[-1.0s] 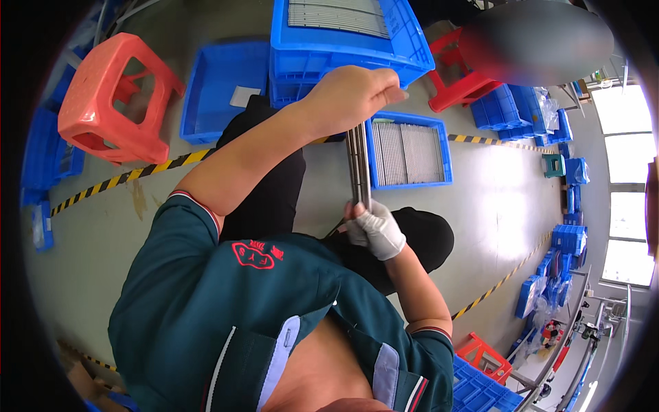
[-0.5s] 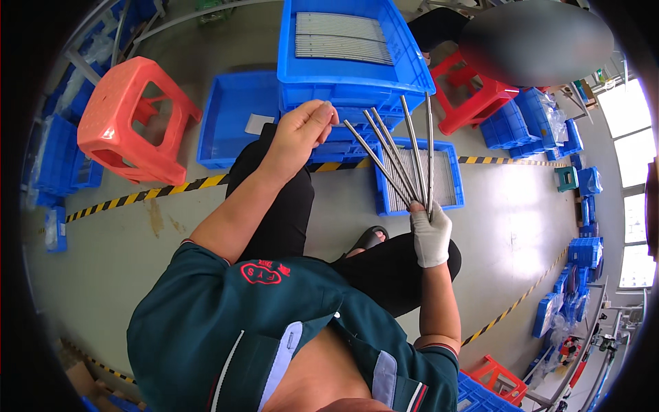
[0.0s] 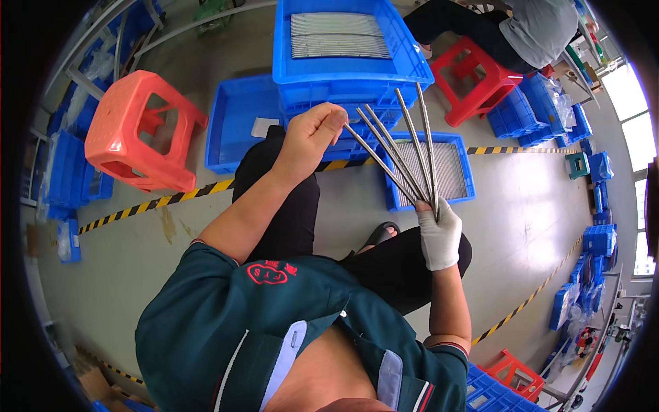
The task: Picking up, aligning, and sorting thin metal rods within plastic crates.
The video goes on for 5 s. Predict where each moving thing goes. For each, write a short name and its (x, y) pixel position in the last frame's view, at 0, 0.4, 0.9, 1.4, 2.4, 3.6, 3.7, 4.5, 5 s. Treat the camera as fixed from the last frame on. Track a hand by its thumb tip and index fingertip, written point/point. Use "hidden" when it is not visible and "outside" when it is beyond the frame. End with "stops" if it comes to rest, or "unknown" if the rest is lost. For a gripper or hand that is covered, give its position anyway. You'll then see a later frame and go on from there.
bunch of thin metal rods: (405, 160) (404, 160) (395, 161) (391, 163) (389, 163) (369, 186) (368, 186) (358, 199) (389, 160)
left hand: (342, 112)/(347, 122) (339, 100)/(347, 113) (344, 111)/(346, 122) (345, 116)/(343, 124) (344, 109)/(348, 123) (347, 110)/(353, 127) (349, 109)/(355, 126) (355, 113)/(360, 128) (333, 78)/(359, 90)
right hand: (417, 201)/(421, 206) (419, 206)/(423, 210) (416, 204)/(426, 209) (413, 205)/(422, 214) (412, 204)/(424, 218) (392, 222)/(384, 238) (394, 221)/(386, 236) (385, 229)/(383, 249) (410, 213)/(429, 208)

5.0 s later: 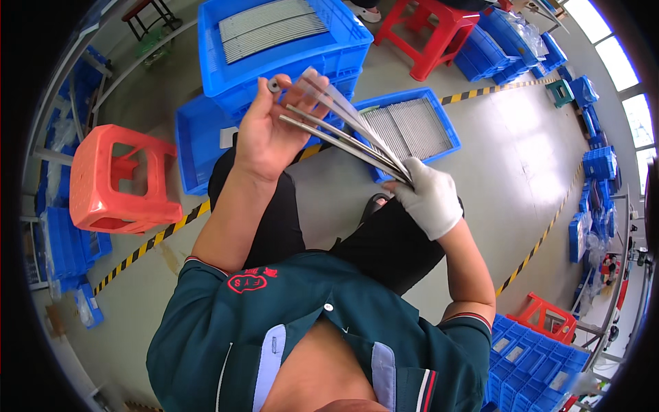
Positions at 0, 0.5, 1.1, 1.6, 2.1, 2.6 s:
bunch of thin metal rods: (350, 136) (421, 110) (399, 140) (393, 143) (386, 145) hidden
small metal ring gauge: (274, 85) (346, 67) (331, 108) (334, 108) (336, 113) (337, 114)
left hand: (261, 73)/(290, 76) (338, 63)/(353, 73) (330, 100)/(333, 118) (334, 100)/(337, 119) (336, 104)/(338, 125) (336, 106)/(342, 124)
right hand: (386, 185)/(406, 175) (401, 93)/(408, 90) (387, 124)/(396, 130) (382, 139)/(398, 129) (383, 142)/(391, 134) (392, 141)/(397, 132)

